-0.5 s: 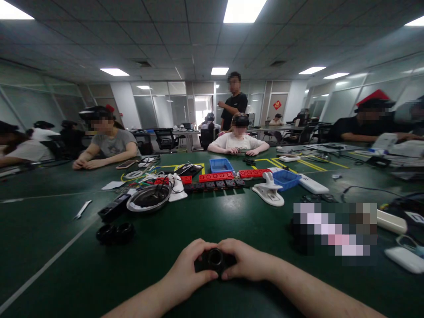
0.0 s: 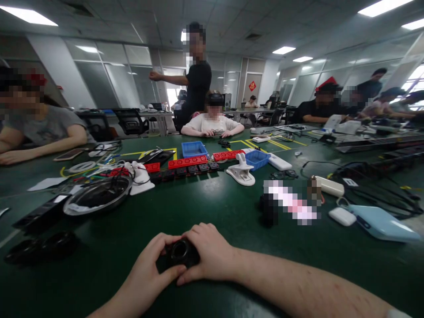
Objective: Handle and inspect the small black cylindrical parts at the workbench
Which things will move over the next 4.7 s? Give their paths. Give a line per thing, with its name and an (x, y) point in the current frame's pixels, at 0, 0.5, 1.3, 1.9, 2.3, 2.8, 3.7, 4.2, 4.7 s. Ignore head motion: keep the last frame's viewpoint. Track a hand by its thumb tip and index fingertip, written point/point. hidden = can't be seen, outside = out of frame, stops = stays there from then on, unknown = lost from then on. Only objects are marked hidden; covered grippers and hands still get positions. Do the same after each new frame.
left hand: (180, 261)/(182, 243) (179, 267)/(188, 244) (181, 267)/(177, 234) (181, 268)/(185, 248) (181, 267)/(181, 247) (189, 264)/(178, 247) (185, 264)/(181, 244) (181, 271)/(187, 242) (180, 269)/(179, 250)
right hand: (176, 289)/(185, 248) (192, 274)/(185, 256) (185, 288)/(177, 242) (190, 279)/(188, 252) (183, 290)/(177, 250) (184, 258)/(191, 248) (184, 272)/(185, 242) (190, 272)/(186, 254) (182, 271)/(189, 246)

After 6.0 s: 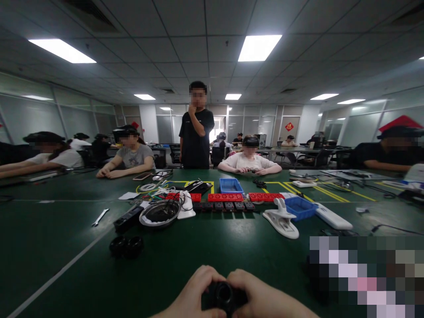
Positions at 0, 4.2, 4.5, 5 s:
left hand: outside/(227, 289) (229, 312)/(223, 287) (227, 311)/(228, 285) (224, 306)/(226, 288)
right hand: outside/(224, 301) (222, 303)/(220, 288) outside/(224, 297) outside/(227, 298)

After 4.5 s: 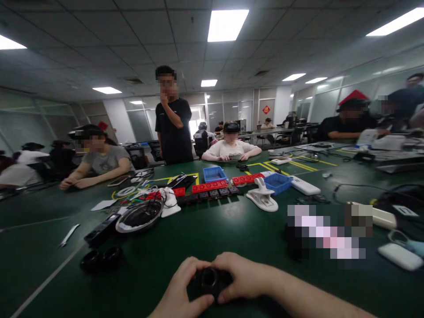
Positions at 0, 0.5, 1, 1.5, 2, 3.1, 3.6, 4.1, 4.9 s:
black cylindrical part with central bore: (209, 280) (209, 280) (205, 279) (207, 280) (206, 276) (208, 280) (114, 305) (70, 295) (77, 289)
black cylindrical ring part: hidden hidden hidden hidden hidden (225, 252) (217, 258) (215, 260) (213, 261)
left hand: (212, 294)/(213, 269) (210, 289)/(212, 272) (210, 288)/(206, 270) (209, 292)/(210, 270) (210, 285)/(207, 268) (212, 300)/(209, 276) (119, 316)/(123, 292) (76, 299)/(76, 287) (216, 277)/(218, 254)
right hand: (222, 304)/(211, 280) (218, 307)/(214, 281) (205, 314)/(210, 273) (216, 304)/(212, 279) (203, 313)/(215, 273) (218, 254)/(220, 243) (214, 263)/(213, 244) (212, 268)/(210, 247) (220, 247)/(219, 251)

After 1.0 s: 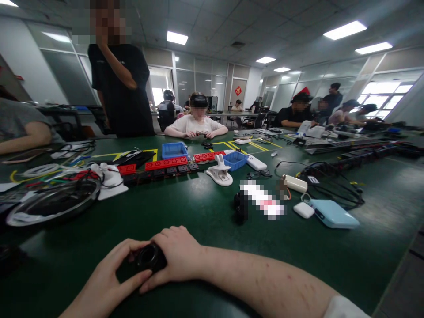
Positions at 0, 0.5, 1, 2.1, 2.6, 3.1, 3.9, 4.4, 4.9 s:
black cylindrical part with central bore: (147, 259) (149, 260) (149, 256) (149, 259) outside outside outside stops
black cylindrical ring part: hidden hidden hidden (172, 229) (164, 235) (161, 238) (156, 241) outside outside
left hand: (150, 267)/(149, 249) (149, 271)/(153, 249) (151, 263)/(150, 248) (151, 278)/(151, 255) outside/(14, 304) outside (159, 255)/(165, 231) outside outside
right hand: (140, 294)/(155, 251) (156, 280)/(156, 257) (139, 293)/(160, 250) (163, 232)/(167, 220) (159, 241)/(161, 223) (155, 247)/(157, 225) (163, 226)/(163, 230) (161, 225)/(162, 229) (162, 225)/(166, 225)

